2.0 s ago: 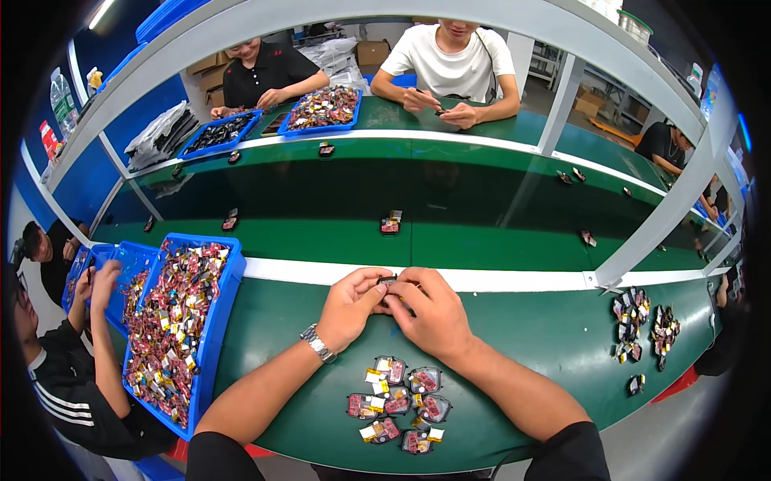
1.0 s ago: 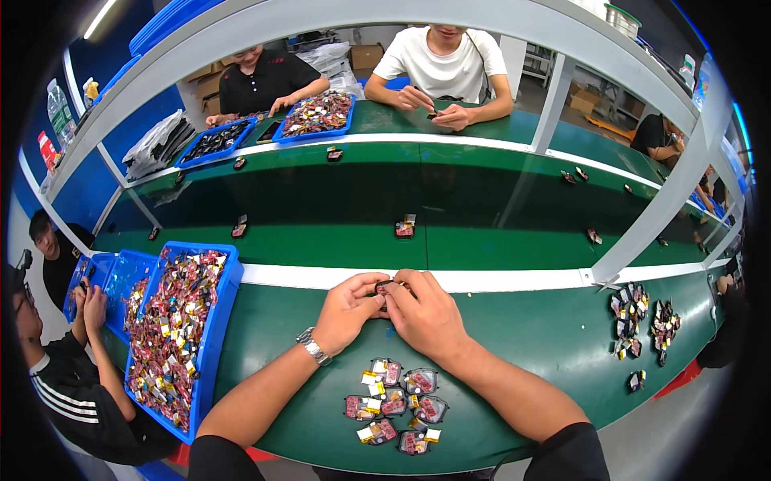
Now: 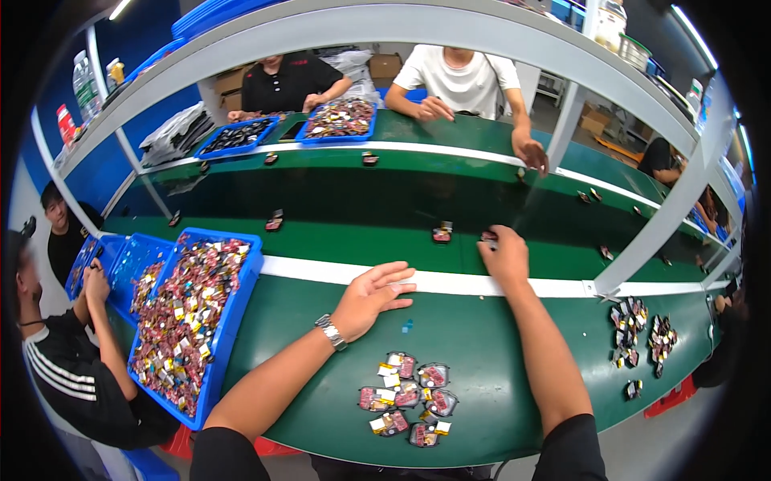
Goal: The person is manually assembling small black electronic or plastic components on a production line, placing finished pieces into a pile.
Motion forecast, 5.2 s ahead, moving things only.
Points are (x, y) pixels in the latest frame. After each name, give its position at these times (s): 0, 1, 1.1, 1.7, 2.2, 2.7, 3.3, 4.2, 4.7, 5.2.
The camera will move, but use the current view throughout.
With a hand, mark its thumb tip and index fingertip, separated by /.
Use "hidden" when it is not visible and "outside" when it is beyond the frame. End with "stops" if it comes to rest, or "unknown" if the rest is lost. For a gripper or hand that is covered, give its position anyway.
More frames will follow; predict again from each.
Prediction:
black casing with red circuit board: (442, 233) (423, 319) (407, 317) (399, 306) (398, 309) (399, 310) (405, 309) stops
left hand: (397, 285)/(402, 263) (423, 301)/(439, 309) (406, 303)/(425, 308) (392, 314)/(403, 292) (393, 318)/(399, 298) (392, 320)/(399, 298) (394, 322)/(402, 302) (388, 320)/(395, 301) (386, 317)/(395, 301) (385, 317)/(389, 301)
right hand: (484, 244)/(492, 231) (435, 328)/(432, 281) (425, 326)/(413, 284) (416, 311)/(407, 299) (409, 319)/(407, 309) (412, 326)/(409, 319) (409, 328)/(406, 322) (401, 323)/(399, 315) (401, 323)/(396, 314) (399, 323)/(394, 311)

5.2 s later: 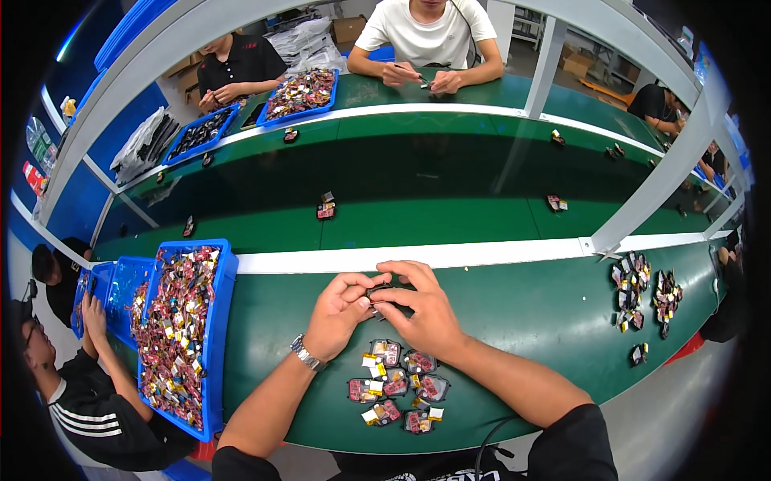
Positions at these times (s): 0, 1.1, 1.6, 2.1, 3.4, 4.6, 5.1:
right hand: (381, 307)/(374, 294) (386, 298)/(383, 287) (384, 294)/(385, 283) (388, 294)/(390, 284) (386, 297)/(385, 288) (392, 298)/(390, 289) (395, 305)/(394, 299)

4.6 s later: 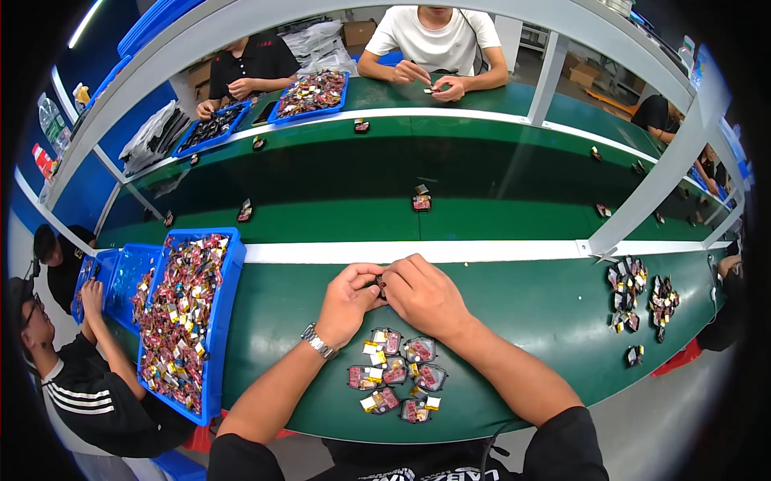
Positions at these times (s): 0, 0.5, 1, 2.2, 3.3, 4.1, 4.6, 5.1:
left hand: (376, 289)/(382, 271) (377, 290)/(383, 272) (377, 289)/(385, 274) (382, 296)/(383, 291) (378, 295)/(382, 286) (374, 294)/(382, 277) stops
right hand: (395, 290)/(393, 281) (397, 297)/(397, 290) (433, 221)/(449, 202) (399, 302)/(397, 292) (393, 300)/(392, 295) (389, 303)/(389, 295) stops

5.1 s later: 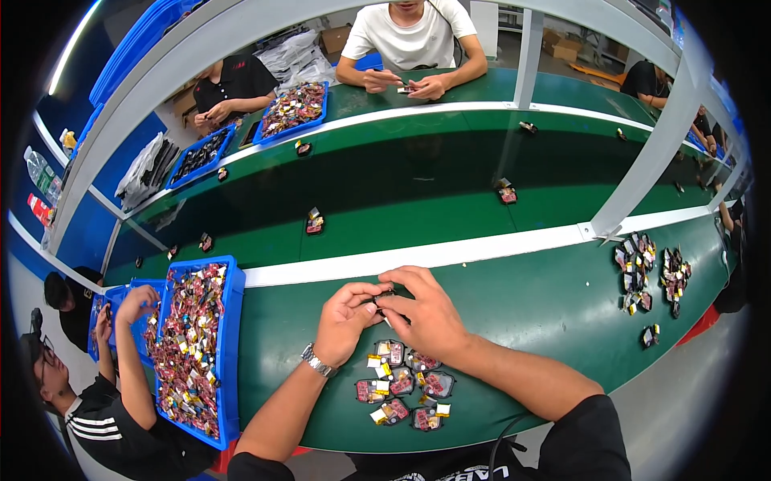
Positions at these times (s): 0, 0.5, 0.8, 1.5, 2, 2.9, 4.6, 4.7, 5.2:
black casing with red circuit board: (384, 302) (380, 302) (377, 302) (366, 302) (360, 300) (358, 301) (373, 301) (377, 298) (383, 298)
right hand: (391, 311)/(384, 301) (388, 313)/(381, 303) (389, 309)/(383, 299) (390, 306)/(382, 295) (389, 302)/(388, 295) (393, 301)/(392, 291) (392, 296)/(394, 288) stops

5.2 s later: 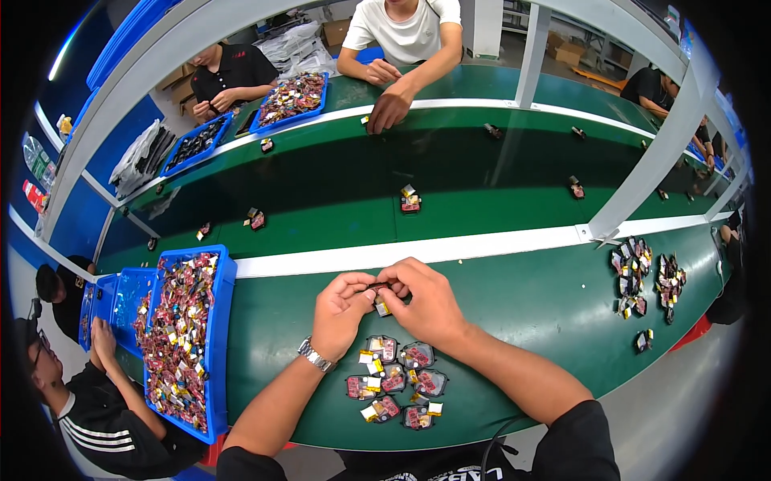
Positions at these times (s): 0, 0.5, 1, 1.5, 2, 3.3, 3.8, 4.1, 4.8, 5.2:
black casing with red circuit board: (379, 292) (373, 286) (373, 207) (382, 190) stops
black casing with red circuit board: (576, 189) (576, 189) (543, 202) (496, 220) (461, 237) (385, 276) (389, 272) (393, 279) (389, 278) (386, 276)
black casing with red circuit board: (410, 201) (410, 201) (410, 201) (441, 203) (405, 245) (378, 324) stops
left hand: (371, 295)/(372, 278) (345, 279)/(345, 268) (352, 204)/(356, 198) (446, 219)/(448, 183) (413, 257)/(418, 235) (380, 277)/(387, 261) (383, 283)/(390, 259) (385, 290)/(393, 264) (377, 285)/(387, 266) (376, 282)/(384, 267)
right hand: (386, 291)/(384, 279) (476, 219)/(478, 202) (577, 192)/(586, 185) (490, 232)/(499, 203) (456, 253)/(461, 221) (405, 286)/(393, 275) (399, 282)/(395, 276) (399, 295)/(394, 289) (394, 290)/(387, 279) (391, 291)/(383, 277)

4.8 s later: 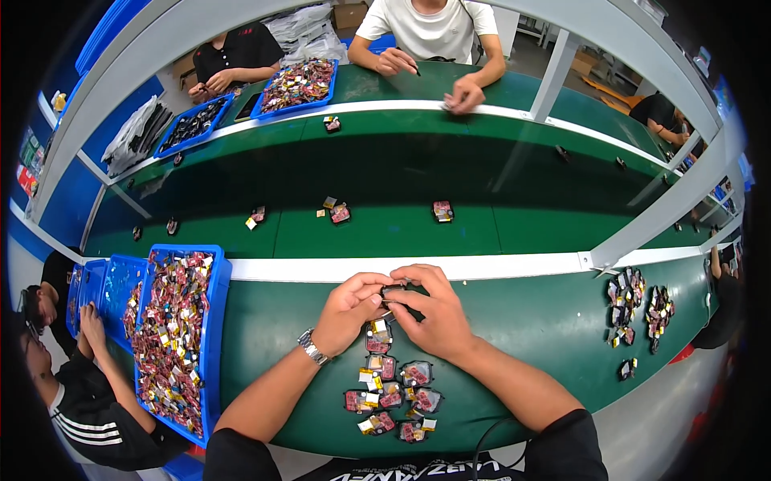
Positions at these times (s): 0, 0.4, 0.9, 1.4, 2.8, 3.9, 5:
black casing with red circuit board: (393, 295) (391, 293) (391, 292) (393, 293) (392, 294) (399, 290) (477, 218)
black casing with red circuit board: (339, 212) (339, 212) (339, 212) (339, 212) (339, 212) (339, 212) (397, 308)
right hand: (396, 307)/(391, 296) (394, 308)/(387, 294) (395, 307)/(385, 295) (397, 302)/(392, 292) (395, 297)/(395, 288) (408, 282)/(407, 272) (412, 314)/(401, 277)

